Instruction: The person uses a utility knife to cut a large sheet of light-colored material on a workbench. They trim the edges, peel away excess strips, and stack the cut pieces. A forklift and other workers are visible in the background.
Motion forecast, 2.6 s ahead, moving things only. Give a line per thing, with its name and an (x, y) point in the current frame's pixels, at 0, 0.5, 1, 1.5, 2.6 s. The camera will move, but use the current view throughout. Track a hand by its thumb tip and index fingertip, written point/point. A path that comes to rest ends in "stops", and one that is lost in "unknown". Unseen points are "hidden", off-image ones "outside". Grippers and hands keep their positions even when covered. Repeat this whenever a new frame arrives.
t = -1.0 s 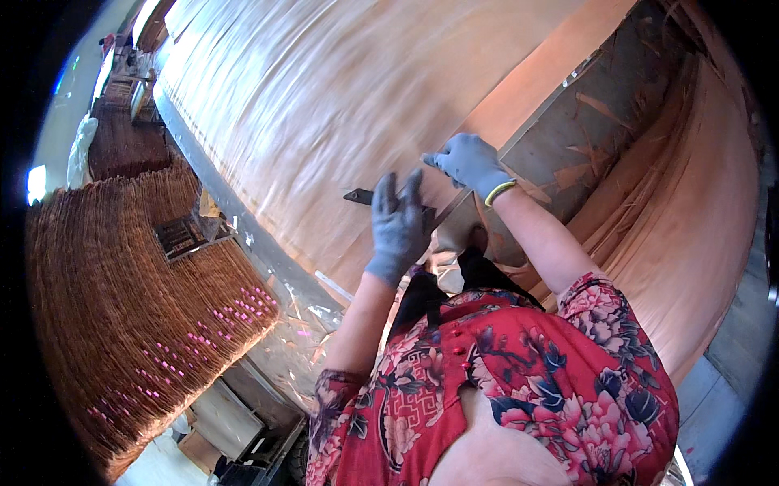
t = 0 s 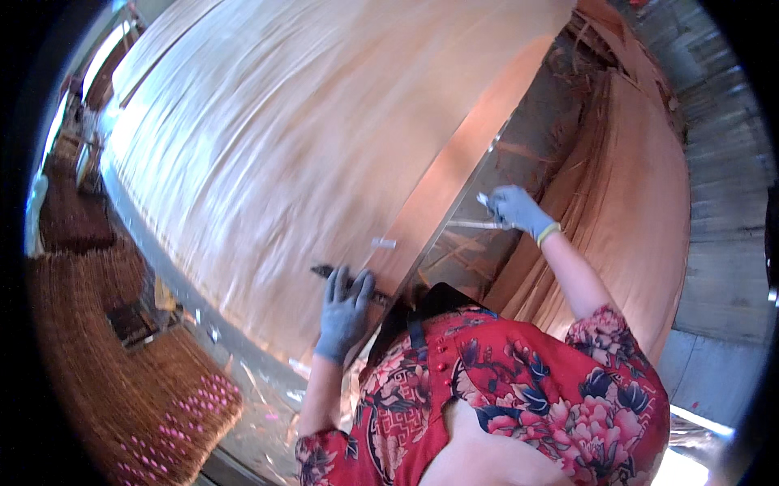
black utility knife: (351, 283) (362, 166) (418, 45) stops
white tape strip: (480, 224) (540, 205) (536, 133) (467, 112) (527, 52)
left hand: (370, 304)/(370, 277) (354, 170)/(360, 156) (433, 66)/(422, 39) (467, 147)/(458, 121) (522, 80)/(516, 55)
right hand: (487, 200)/(493, 210) (544, 177)/(540, 184) (541, 132)/(537, 137) (475, 110)/(480, 121) (532, 52)/(533, 60)

